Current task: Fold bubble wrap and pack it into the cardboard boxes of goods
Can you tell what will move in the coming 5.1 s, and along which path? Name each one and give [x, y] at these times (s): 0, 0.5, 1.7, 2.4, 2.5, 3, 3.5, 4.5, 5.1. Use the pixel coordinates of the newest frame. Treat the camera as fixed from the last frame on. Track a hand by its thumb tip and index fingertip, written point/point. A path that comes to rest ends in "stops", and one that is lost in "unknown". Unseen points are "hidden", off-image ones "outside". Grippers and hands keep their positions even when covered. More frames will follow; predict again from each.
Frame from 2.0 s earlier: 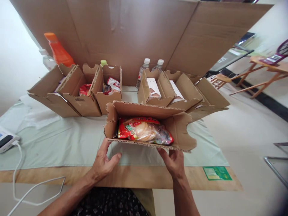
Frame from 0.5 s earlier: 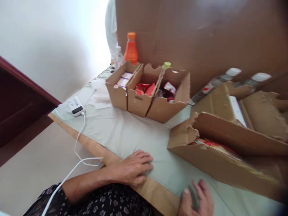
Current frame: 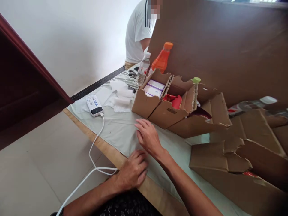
long bubble wrap strip: [123, 102] [120, 98] [209, 214] [182, 194] [180, 192] [177, 191] [177, 195] [170, 167] [170, 175]
left hand: [145, 169]/[150, 165] [142, 164]/[148, 161] [164, 171]/[160, 150] [167, 195]/[177, 187] [165, 195]/[174, 185] [151, 168]/[148, 160] [170, 148]/[171, 135] [157, 174]/[163, 163] [159, 181]/[162, 175]
right hand: [138, 130]/[133, 126] [125, 100]/[123, 99] outside [183, 202]/[179, 186] [194, 214]/[191, 197] outside outside [184, 203]/[179, 187] [189, 203]/[188, 189]

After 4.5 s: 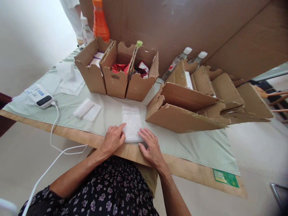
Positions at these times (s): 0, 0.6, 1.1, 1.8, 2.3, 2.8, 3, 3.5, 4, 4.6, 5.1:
cardboard box with red and clear snack bag: [184, 110] [184, 110] [184, 110] [184, 110] [184, 110] [181, 122] [178, 126] [182, 118] [175, 115] [158, 108] [168, 117]
long bubble wrap strip: [132, 125] [132, 130] [131, 133] [130, 137] [165, 146] [233, 88] [175, 94] [177, 92] [153, 111] stops
left hand: [121, 133]/[125, 124] [122, 136]/[125, 132] [123, 139]/[128, 135] [130, 140]/[129, 134] [155, 143]/[153, 127] [164, 119]/[170, 118] [164, 121]/[169, 120] [163, 120]/[170, 113] unknown
right hand: [140, 142]/[136, 133] [140, 139]/[139, 131] [137, 141]/[133, 135] [135, 143]/[134, 136] [173, 154]/[170, 148] [228, 111]/[225, 105] [175, 100]/[175, 105] [181, 105]/[172, 98] [198, 132]/[202, 125] [178, 145]/[187, 133] [194, 152]/[193, 138]

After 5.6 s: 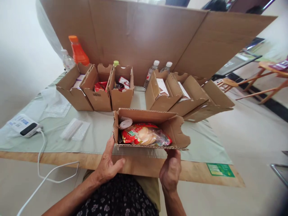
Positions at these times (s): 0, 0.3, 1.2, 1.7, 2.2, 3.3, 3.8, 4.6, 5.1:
cardboard box with red and clear snack bag: [148, 130] [145, 129] [138, 121] [133, 120] [142, 114] [143, 84] stops
cardboard box with maroon and white pouch: [122, 88] [122, 88] [122, 88] [122, 88] [122, 88] [122, 88] [119, 106] [153, 122] [162, 111]
left hand: [122, 158]/[116, 136] [117, 154]/[109, 135] [124, 161]/[114, 139] [126, 175]/[129, 153] [141, 174]/[147, 151] [119, 144]/[122, 138] [107, 144]/[107, 133] [129, 141]/[124, 126] [122, 135]/[122, 122]
right hand: [173, 158]/[172, 145] [173, 159]/[175, 145] [158, 128]/[159, 117] [153, 115]/[154, 105] [154, 116]/[150, 109] [129, 103]/[130, 92] [133, 123]/[130, 123] [162, 140]/[163, 136] [162, 131]/[169, 125]

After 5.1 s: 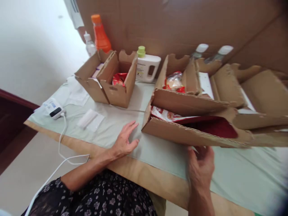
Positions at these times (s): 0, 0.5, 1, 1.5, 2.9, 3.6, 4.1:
cardboard box with maroon and white pouch: [194, 122] [182, 122] stops
short bubble wrap strip: [91, 121] [95, 124] [138, 162] [145, 161] [149, 151] [157, 153] [130, 162]
left hand: [133, 139]/[136, 124] [90, 122]/[90, 115] [116, 150]/[129, 140] [124, 148]/[129, 138] [135, 153]/[137, 139] [135, 148]/[137, 138] [121, 135]/[124, 130]
right hand: [188, 147]/[199, 140] [159, 167]/[161, 156] [143, 165]/[144, 155] [160, 162]/[161, 158] [164, 164]/[166, 152] [186, 162]/[186, 154] [142, 179]/[146, 161]

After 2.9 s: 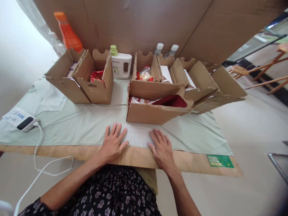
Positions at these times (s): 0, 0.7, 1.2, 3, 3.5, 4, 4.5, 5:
short bubble wrap strip: [137, 136] [144, 136] [122, 148] [111, 135] [113, 136] [112, 141] [114, 139] [132, 146]
left hand: [126, 140]/[125, 128] [125, 136]/[126, 127] [111, 128]/[112, 123] [109, 149]/[111, 148] [106, 145]/[105, 133] [106, 150]/[109, 146] [103, 147]/[103, 140] [128, 149]/[128, 144]
right hand: [151, 141]/[151, 132] [165, 135]/[165, 129] [135, 157]/[136, 143] unknown

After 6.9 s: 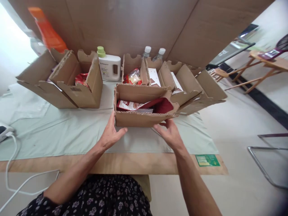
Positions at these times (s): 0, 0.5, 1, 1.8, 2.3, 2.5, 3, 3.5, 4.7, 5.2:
cardboard box with maroon and white pouch: [144, 108] [124, 96] [121, 97] [100, 114] [99, 109] [101, 107] [111, 79] stops
cardboard box with bright red packets: [81, 81] [81, 81] [81, 81] [81, 81] [81, 81] [81, 81] [81, 81] [82, 80] [135, 106] [122, 106]
left hand: [127, 126]/[118, 106] [98, 136]/[85, 110] [91, 146]/[75, 113] [96, 157]/[77, 137] [108, 164]/[93, 141] [112, 162]/[98, 139] [123, 115]/[114, 99] [91, 138]/[91, 128] [111, 123]/[108, 109] [82, 142]/[85, 134]
right hand: [156, 123]/[160, 114] [144, 133]/[149, 121] [149, 133]/[150, 117] [116, 111]/[124, 98] [115, 101]/[117, 89] [119, 101]/[118, 90] [130, 107]/[127, 105] [86, 89]/[84, 84] [150, 123]/[156, 114] [75, 134]/[66, 131]

